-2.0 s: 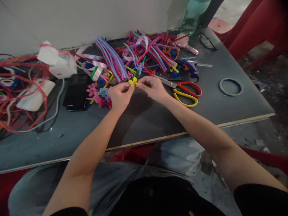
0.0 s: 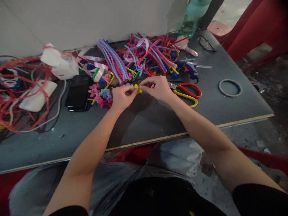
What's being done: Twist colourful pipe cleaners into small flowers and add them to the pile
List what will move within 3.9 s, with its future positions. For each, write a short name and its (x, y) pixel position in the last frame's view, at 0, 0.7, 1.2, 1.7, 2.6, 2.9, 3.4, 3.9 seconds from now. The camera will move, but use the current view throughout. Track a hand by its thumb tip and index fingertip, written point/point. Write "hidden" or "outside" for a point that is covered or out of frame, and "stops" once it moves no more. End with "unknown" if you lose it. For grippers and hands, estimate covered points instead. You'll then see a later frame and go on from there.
right hand: (138, 86)/(139, 87) (140, 92)/(141, 93) (140, 90)/(138, 86) (141, 87)/(136, 85) (139, 86)/(138, 88) (140, 89)/(139, 91) (138, 90)/(143, 93) (135, 88)/(141, 93)

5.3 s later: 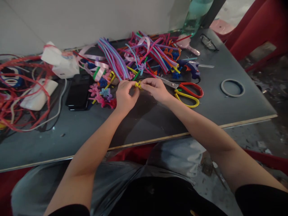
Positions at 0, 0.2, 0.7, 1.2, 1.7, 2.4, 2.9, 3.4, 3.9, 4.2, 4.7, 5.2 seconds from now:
yellow pipe cleaner flower: (138, 85) (137, 86) (139, 81) (139, 83) (137, 84) (138, 84) (142, 81) (138, 85) (140, 83) (139, 84) (133, 81) (132, 82)
left hand: (136, 87)/(137, 87) (135, 86)/(135, 87) (140, 84)/(137, 81) (139, 83)/(138, 82) (136, 85)/(137, 86) (137, 81)/(139, 87) (138, 82)/(142, 80) (139, 88)/(137, 87) (141, 88)/(142, 89) (139, 87)/(140, 89) (134, 85)/(133, 85) (137, 85)/(134, 82)
right hand: (137, 83)/(140, 89) (139, 82)/(139, 83) (139, 82)/(139, 83) (140, 80)/(140, 83) (138, 87)/(140, 90) (139, 79)/(139, 83) (139, 83)/(142, 86) (135, 90)/(139, 92) (136, 86)/(144, 91) (140, 89)/(143, 91) (139, 84)/(140, 91) (140, 84)/(137, 80)

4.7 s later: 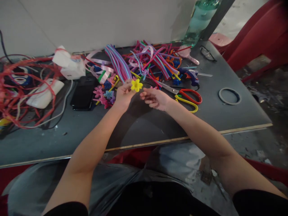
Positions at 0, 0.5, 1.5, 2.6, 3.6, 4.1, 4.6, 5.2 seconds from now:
yellow pipe cleaner flower: (136, 85) (135, 86) (138, 87) (139, 86) (139, 89) (139, 89) (143, 85) (142, 87)
left hand: (137, 89)/(135, 89) (140, 89)/(136, 86) (142, 89)/(135, 92) (145, 90)/(139, 87) (142, 89)/(137, 91) (138, 88)/(135, 90) (142, 88)/(138, 86) (143, 90)/(141, 86)
right hand: (141, 88)/(142, 95) (143, 88)/(140, 84) (139, 91)/(143, 96) (143, 87)/(144, 93) (140, 90)/(141, 92) (142, 88)/(140, 88) (143, 85)/(145, 89) (143, 84)/(144, 89)

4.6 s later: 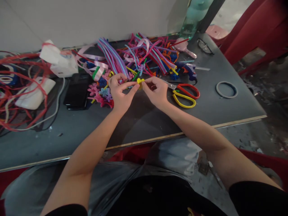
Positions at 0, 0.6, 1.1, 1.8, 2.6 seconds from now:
yellow pipe cleaner flower: (140, 82) (139, 83) (136, 83) (117, 95) hidden
left hand: (139, 84)/(135, 83) (140, 87)/(138, 82) (141, 87)/(138, 88) (116, 93)/(112, 89) (135, 73)/(133, 74)
right hand: (140, 80)/(142, 85) (140, 80)/(141, 85) (139, 83)/(138, 87) (133, 93)/(133, 96) (138, 89)/(137, 89)

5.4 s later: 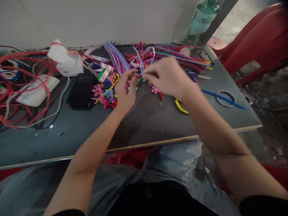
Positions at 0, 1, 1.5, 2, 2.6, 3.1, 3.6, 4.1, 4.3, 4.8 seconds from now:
dark blue pipe cleaner: (203, 92) (168, 99) (167, 99) (167, 98) (143, 95) (141, 97) (141, 93) (168, 99) stops
left hand: (136, 76)/(140, 73) (141, 90)/(138, 88) (137, 92)/(136, 92) (137, 91)/(134, 91) (137, 92)/(141, 91) (140, 97)/(140, 98) (138, 93)/(140, 91) (138, 93)/(136, 94) (138, 92)/(137, 96) (138, 92)/(136, 94)
right hand: (145, 74)/(150, 80) (142, 87)/(140, 89) (140, 90)/(135, 90) (140, 92)/(136, 93) (141, 97)/(145, 101) (143, 98)/(144, 100) (143, 94)/(144, 96) (141, 96)/(142, 99) (142, 96)/(142, 99) (141, 93)/(142, 96)

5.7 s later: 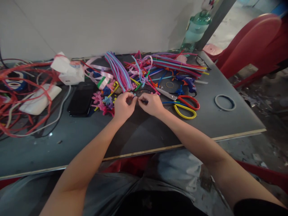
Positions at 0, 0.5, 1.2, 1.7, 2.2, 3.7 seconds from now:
dark blue pipe cleaner: (164, 103) (166, 104) (139, 95) (137, 94) (134, 93) (137, 92)
right hand: (139, 100)/(140, 103) (138, 96)/(135, 99) (144, 90)/(143, 91) (141, 95)/(138, 94) (136, 97)/(134, 97) (137, 93)/(137, 95)

